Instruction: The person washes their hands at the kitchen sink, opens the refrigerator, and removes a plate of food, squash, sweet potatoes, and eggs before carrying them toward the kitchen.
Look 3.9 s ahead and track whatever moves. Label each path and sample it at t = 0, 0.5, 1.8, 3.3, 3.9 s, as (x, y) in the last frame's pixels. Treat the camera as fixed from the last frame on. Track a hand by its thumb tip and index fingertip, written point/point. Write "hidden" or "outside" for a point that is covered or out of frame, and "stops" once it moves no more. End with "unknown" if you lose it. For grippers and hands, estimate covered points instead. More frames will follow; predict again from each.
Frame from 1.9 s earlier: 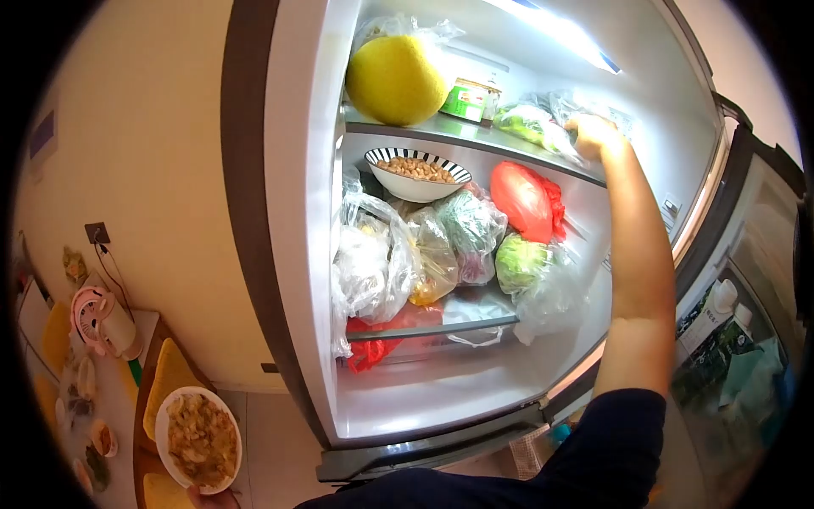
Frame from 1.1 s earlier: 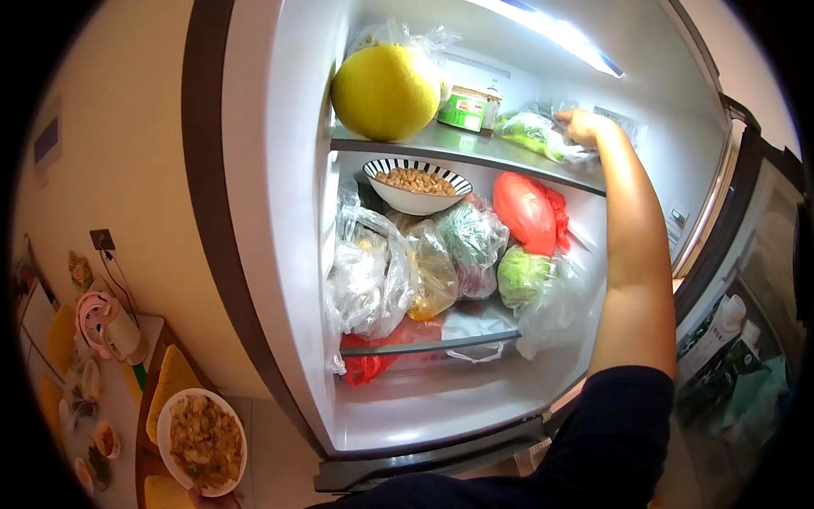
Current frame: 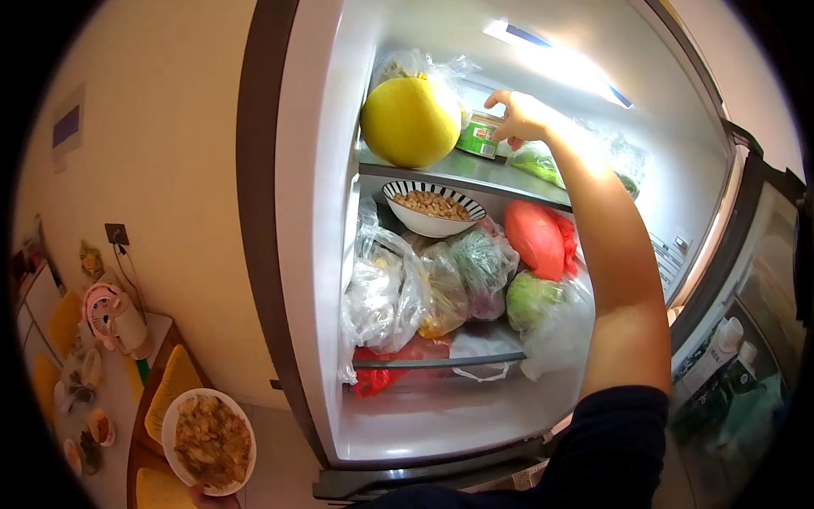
white plate of cooked cabbage: (210, 442) (203, 449) (185, 445) (186, 446) (214, 412)
striped bowl of peanuts: (432, 209) (432, 209) (432, 209) (447, 205) (602, 335)
yellow pomelo: (411, 121) (411, 121) (512, 91) (411, 122) (411, 122)
jar with green label: (480, 136) (487, 136) (442, 150) stops
left hand: (191, 477)/(190, 458) (189, 487)/(186, 471) (168, 481)/(167, 458) (171, 483)/(172, 460) (180, 436)/(191, 414)
right hand: (496, 136)/(495, 112) (492, 139)/(483, 129) (493, 88)/(521, 62) (449, 233)/(465, 211) (627, 406)/(666, 391)

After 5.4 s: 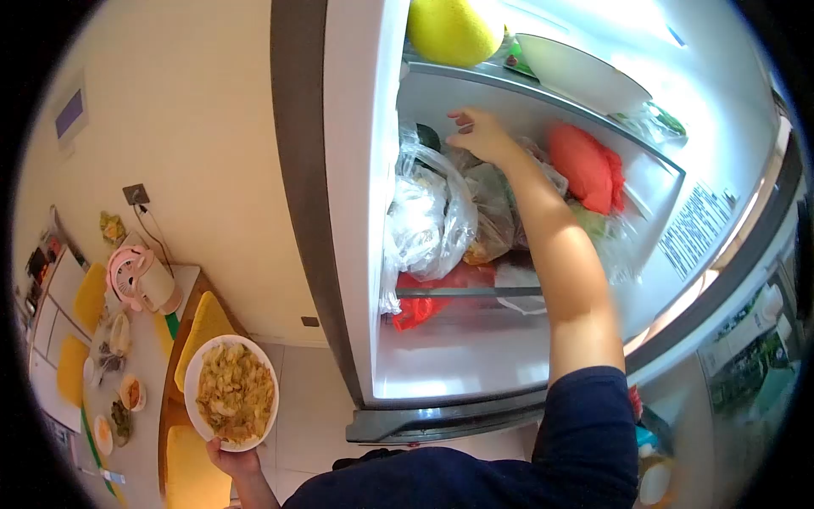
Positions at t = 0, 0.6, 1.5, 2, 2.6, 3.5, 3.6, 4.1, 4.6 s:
white plate of cooked cabbage: (233, 393) (230, 407) (251, 400) (275, 466) outside (614, 46) (598, 43) (592, 39) (619, 47)
left hand: (215, 441)/(215, 408) (219, 454)/(212, 430) (209, 447)/(213, 409) (222, 486)/(241, 442) outside/(432, 478) (292, 472)/(324, 432) (286, 465)/(314, 427) (272, 431)/(308, 397) (273, 415)/(308, 384)
right hand: (451, 142)/(452, 116) (419, 140)/(422, 120) (510, 175)/(514, 159) (359, 504)/(352, 500) outside (658, 68)/(680, 68) (644, 64)/(666, 59) (639, 62)/(661, 60) (678, 62)/(692, 56)

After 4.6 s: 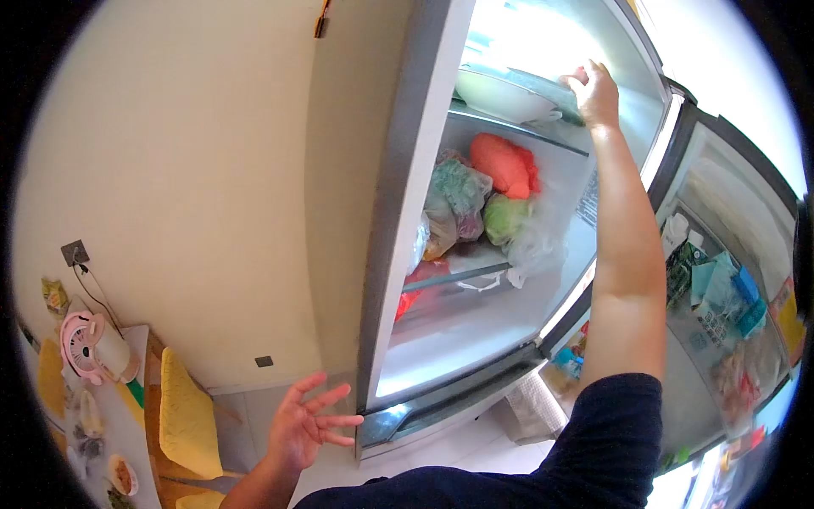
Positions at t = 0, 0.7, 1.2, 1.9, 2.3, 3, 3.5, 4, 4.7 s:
white plate of cooked cabbage: (521, 74) (503, 70) (505, 73) hidden hidden hidden hidden hidden hidden
half squash with green skin: (377, 159) (377, 159) (377, 159) (377, 159) (377, 159) (385, 139) (496, 207) (469, 346) (414, 414)
left hand: (299, 405)/(319, 375) (352, 390)/(357, 387) (347, 385)/(356, 383) (339, 397)/(348, 396) (355, 418)/(352, 412) (344, 441)/(345, 435) (403, 388)/(411, 370) (461, 392)/(424, 332) (432, 448)/(374, 393)
right hand: (566, 77)/(578, 70) (529, 81)/(539, 79) (537, 87)/(546, 87) (596, 90)/(603, 86) (418, 158)/(420, 143) (377, 150)/(390, 116) (536, 226)/(510, 188) (518, 337)/(464, 328) (467, 187)/(478, 177)

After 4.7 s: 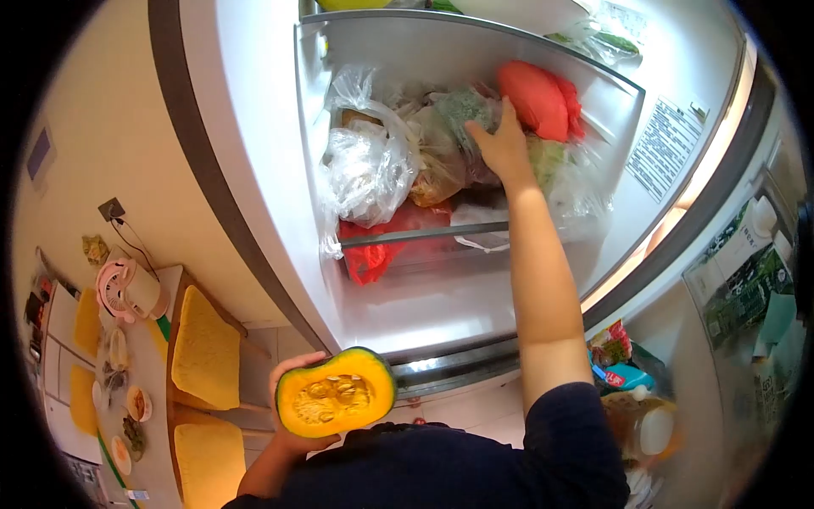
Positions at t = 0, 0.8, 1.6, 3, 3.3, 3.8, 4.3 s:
half squash with green skin: (336, 394) (371, 379) (374, 370) stops
clear bag of green and purple vegetables: (466, 130) (473, 132) (472, 130) (470, 130) (472, 120) (487, 125) (503, 126)
left hand: (342, 439)/(301, 359) (376, 422)/(344, 343) (376, 413)/(349, 335) (367, 412)/(353, 333) (372, 412)/(353, 334) (380, 406)/(353, 330) (380, 407)/(349, 331)
right hand: (477, 119)/(495, 107) (488, 146)/(497, 148) (491, 120)/(487, 130) (497, 147)/(485, 143) (456, 164)/(453, 168) (434, 191)/(435, 194) (518, 146)/(525, 131)

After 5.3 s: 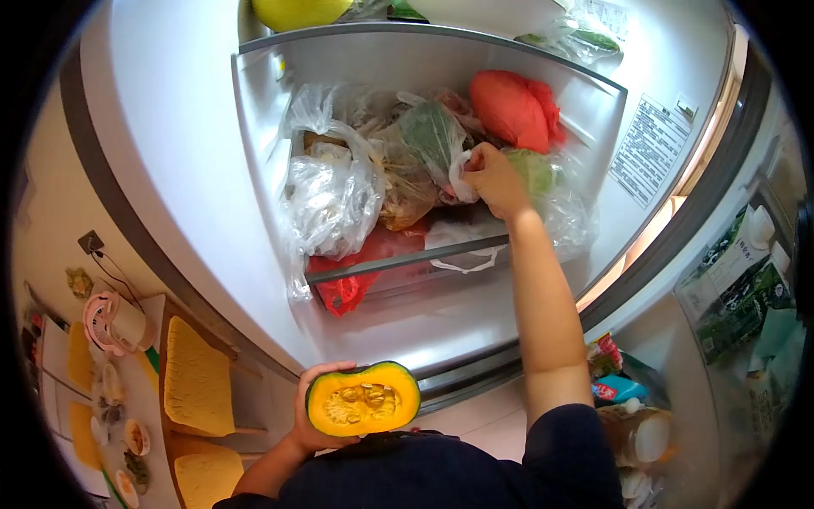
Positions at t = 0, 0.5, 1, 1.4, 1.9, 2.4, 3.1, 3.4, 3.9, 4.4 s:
half squash with green skin: (362, 400) (364, 399) (363, 398) (362, 400) (358, 402) (359, 401) (360, 402) (363, 415) (357, 401) (368, 383)
clear bag of green and purple vegetables: (436, 148) (438, 149) (437, 153) (434, 155) (434, 158) (432, 159) (436, 166) stops
short purple sweet potato: hidden hidden hidden hidden hidden hidden (525, 122) (528, 148) (442, 305) (390, 340)
left hand: (365, 443)/(336, 366) (362, 443)/(336, 365) (362, 441)/(335, 365) (359, 444)/(337, 366) (357, 448)/(335, 368) (356, 441)/(334, 367) (354, 445)/(335, 364) (352, 457)/(338, 371) (331, 419)/(356, 342) (309, 385)/(373, 346)
right hand: (460, 170)/(460, 165) (464, 171)/(471, 165) (470, 180)/(472, 170) (474, 181)/(470, 168) (466, 187)/(474, 175) (465, 197)/(468, 175) (546, 111)/(536, 106) (539, 143)/(545, 131) (444, 292)/(437, 263) (410, 323)/(407, 297)

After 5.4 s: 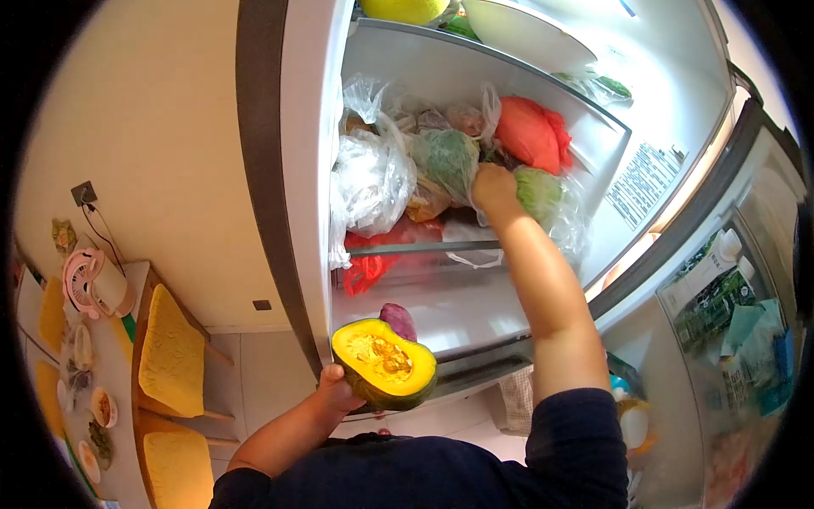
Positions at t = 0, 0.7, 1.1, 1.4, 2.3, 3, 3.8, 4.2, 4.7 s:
half squash with green skin: (383, 363) (387, 347) (386, 349) (385, 352) (360, 406) outside outside outside hidden
short purple sweet potato: (398, 321) (400, 308) (400, 310) (405, 316) (398, 379) (413, 504) outside outside outside
long purple sweet potato: hidden (487, 167) (514, 158) (531, 186) (453, 424) outside outside outside outside
refrigerator door: (712, 331) (712, 331) (712, 331) (712, 331) (712, 331) (712, 331) (701, 460) (652, 466) (546, 412)
left hand: (336, 368)/(383, 332) (345, 351)/(386, 318) (344, 353)/(384, 322) (341, 351)/(387, 323) (310, 394)/(386, 376) outside/(395, 499) outside outside unknown
right hand: (479, 180)/(480, 177) (487, 176)/(488, 158) (525, 145)/(531, 144) (579, 167)/(567, 160) (481, 388)/(458, 378) outside outside outside outside

